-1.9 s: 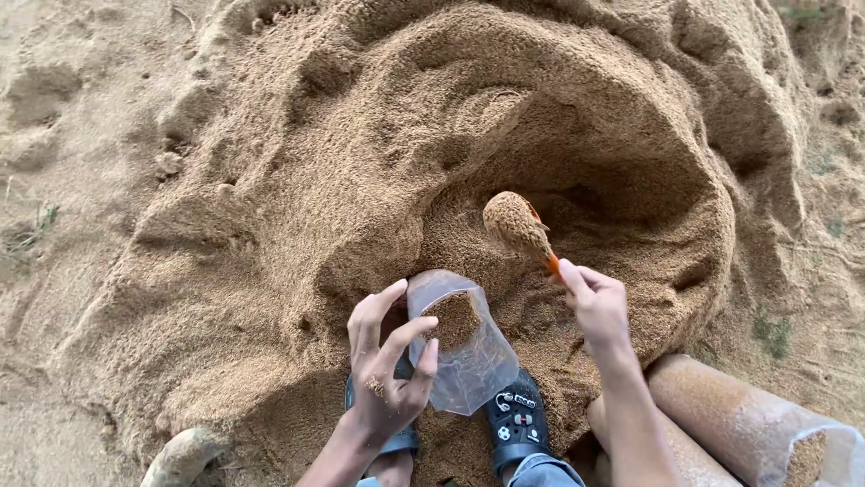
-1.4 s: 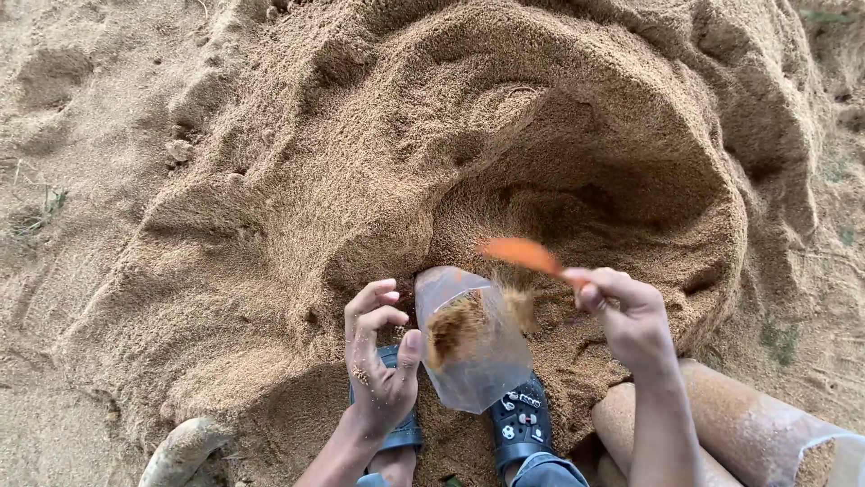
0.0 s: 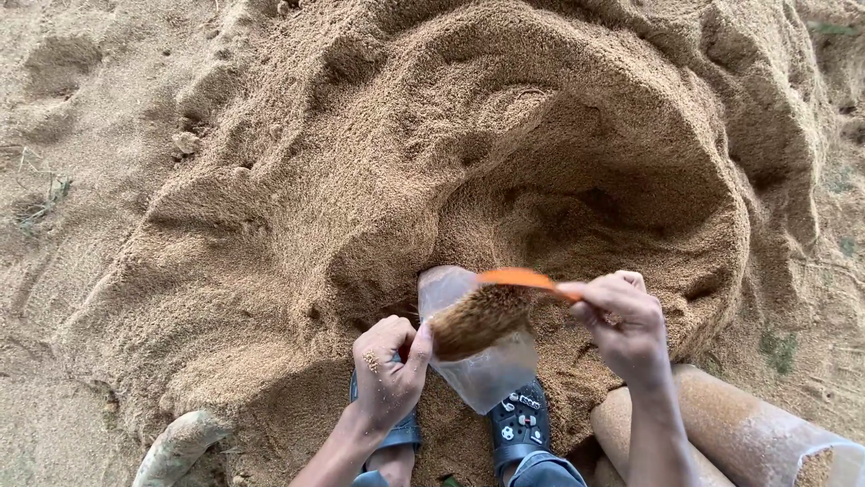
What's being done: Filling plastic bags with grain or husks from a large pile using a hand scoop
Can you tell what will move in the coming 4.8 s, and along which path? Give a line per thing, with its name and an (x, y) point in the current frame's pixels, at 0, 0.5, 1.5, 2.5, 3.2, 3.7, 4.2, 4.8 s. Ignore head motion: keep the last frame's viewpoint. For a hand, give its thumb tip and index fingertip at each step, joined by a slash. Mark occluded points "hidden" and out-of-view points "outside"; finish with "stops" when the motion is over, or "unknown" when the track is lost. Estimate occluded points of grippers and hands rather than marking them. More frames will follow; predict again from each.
orange plastic scoop: (532, 280) (516, 256) (544, 282) (537, 247) (540, 260) (558, 216) (510, 250) (521, 251)
right hand: (571, 310)/(567, 292) (527, 301)/(532, 270) (576, 305)/(567, 310) (540, 293)/(537, 282) (570, 283)/(558, 299) (578, 278)/(572, 248) (525, 290)/(522, 273) (545, 280)/(535, 290)

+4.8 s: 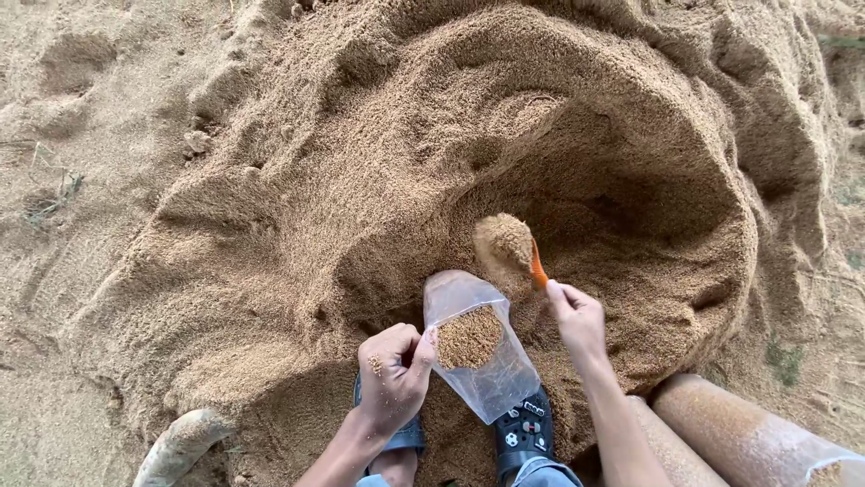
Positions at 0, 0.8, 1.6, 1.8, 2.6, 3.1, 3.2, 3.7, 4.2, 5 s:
orange plastic scoop: (527, 257) (573, 194) (574, 208) (540, 235) (546, 300) (571, 203) (569, 215) (520, 257) (558, 270) (519, 356)
right hand: (551, 286)/(540, 296) (596, 254)/(595, 223) (578, 256)/(579, 243) (549, 268)/(542, 257) (583, 317)/(574, 312) (591, 257)/(590, 230) (571, 263)/(578, 239) (537, 281)/(528, 269) (602, 288)/(589, 287) (561, 365)/(553, 370)

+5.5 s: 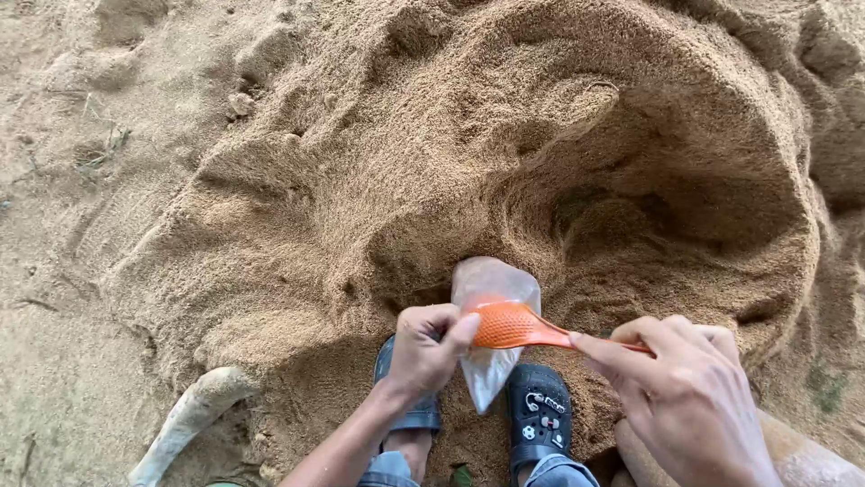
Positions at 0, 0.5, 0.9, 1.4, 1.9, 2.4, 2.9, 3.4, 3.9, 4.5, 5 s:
orange plastic scoop: (534, 330) (620, 211) (556, 272) (595, 309) (561, 362) (605, 363) (605, 346) (615, 346) (589, 356) (582, 356) (595, 351)
clear plastic bag of husks: (492, 325) (495, 332) (495, 332) (492, 331) (489, 325) (494, 329) (482, 331) (478, 324) (465, 329) (453, 326) (455, 332)
left hand: (466, 317)/(448, 348) (439, 300)/(435, 317) (496, 341)/(475, 339) (482, 328)/(469, 332) (479, 324)/(488, 314) (502, 370)/(509, 332) (496, 394)/(464, 378) (518, 426)/(497, 368) (503, 434)/(460, 399) (490, 391)/(463, 336) (511, 409)/(506, 370)
right hand: (601, 369)/(576, 342) (663, 265)/(650, 261) (566, 299)/(560, 291) (633, 324)/(624, 324) (599, 370)/(606, 378) (648, 375)/(652, 390) (654, 363)/(651, 370) (664, 365)/(656, 368) (639, 373)/(633, 382) (629, 371)/(629, 387) (643, 373)/(637, 380)

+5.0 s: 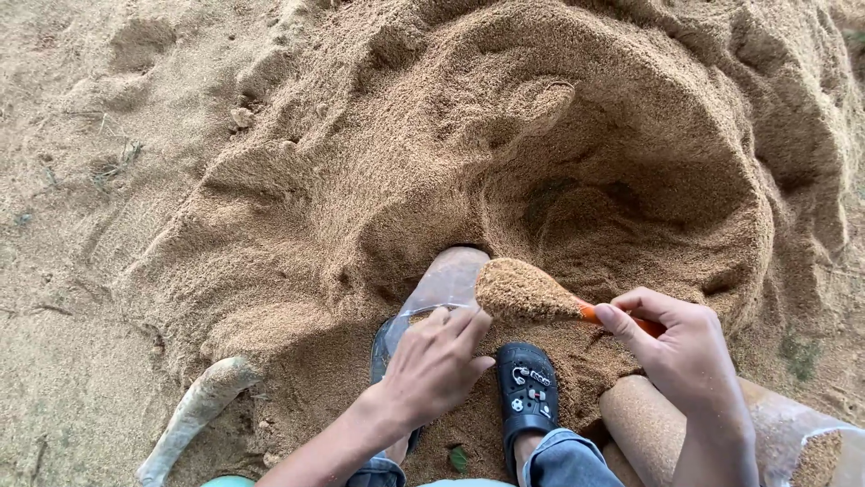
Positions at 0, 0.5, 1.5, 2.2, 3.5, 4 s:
orange plastic scoop: (558, 302) (563, 295) (541, 315) (490, 294) (526, 270) (504, 289)
clear plastic bag of husks: (438, 298) (450, 304) (457, 305) (471, 302) (502, 318) (491, 328)
left hand: (490, 364)/(483, 327) (439, 304)/(473, 289) (474, 289)/(501, 258) (490, 315)/(509, 243) (480, 311)/(502, 313) (466, 314)/(470, 308)
right hand: (598, 315)/(595, 324) (604, 311)/(599, 318) (577, 325)/(585, 342) (507, 304)/(524, 310) (509, 323)/(517, 330) (523, 340)/(521, 343)

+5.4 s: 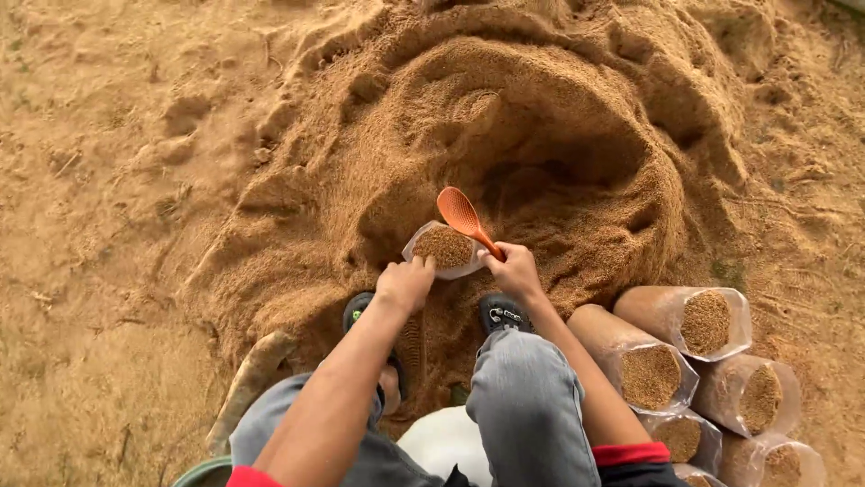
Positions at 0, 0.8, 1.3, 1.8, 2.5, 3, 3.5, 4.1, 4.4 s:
orange plastic scoop: (466, 222) (509, 240) (502, 210) (516, 183) (474, 235) (485, 196) (477, 196) (487, 258) (476, 257)
clear plastic bag of husks: (443, 250) (435, 247) (455, 239) (458, 230) (434, 238) (440, 236) (441, 229) (432, 230) (431, 227)
left hand: (417, 281)/(427, 258) (393, 248)/(399, 255) (421, 238)/(426, 246) (423, 230)/(426, 241) (391, 236)/(395, 245) (408, 226)/(411, 238) (409, 222)/(409, 232) (392, 228)/(393, 237) (392, 226)/(394, 234)
right hand: (480, 252)/(486, 264) (519, 258)/(515, 259) (516, 224)/(511, 236) (527, 214)/(528, 206) (486, 251)/(484, 250) (503, 209)/(500, 213) (503, 211)/(505, 211) (501, 271)/(497, 270) (484, 267)/(484, 268)

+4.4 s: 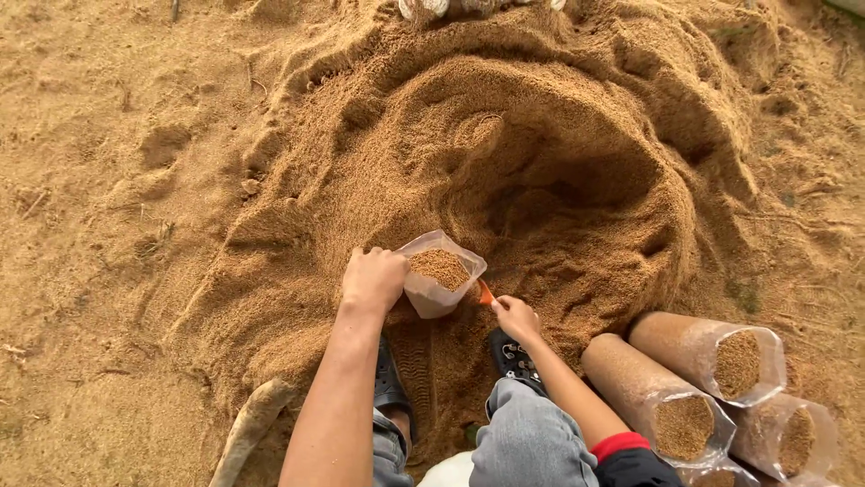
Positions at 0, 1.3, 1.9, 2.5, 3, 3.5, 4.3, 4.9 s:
orange plastic scoop: (484, 291) (500, 251) (488, 248) (473, 238) (500, 236) (474, 274) (475, 259) (494, 243)
clear plastic bag of husks: (439, 272) (440, 279) (442, 277) (454, 274) (436, 295) (440, 297) (450, 286) (465, 285)
left hand: (398, 273)/(399, 281) (396, 278)/(396, 286) (402, 273)/(405, 281) (420, 266)/(422, 275) (395, 285)/(395, 293) (399, 287)/(400, 295) (420, 277)/(428, 272) (438, 280)/(444, 283)
right hand: (493, 302)/(493, 302) (513, 286)/(508, 271) (503, 269)/(500, 271) (508, 258)/(504, 243) (512, 271)/(506, 259) (488, 289)/(482, 286) (496, 264)/(502, 272) (516, 275)/(519, 278)

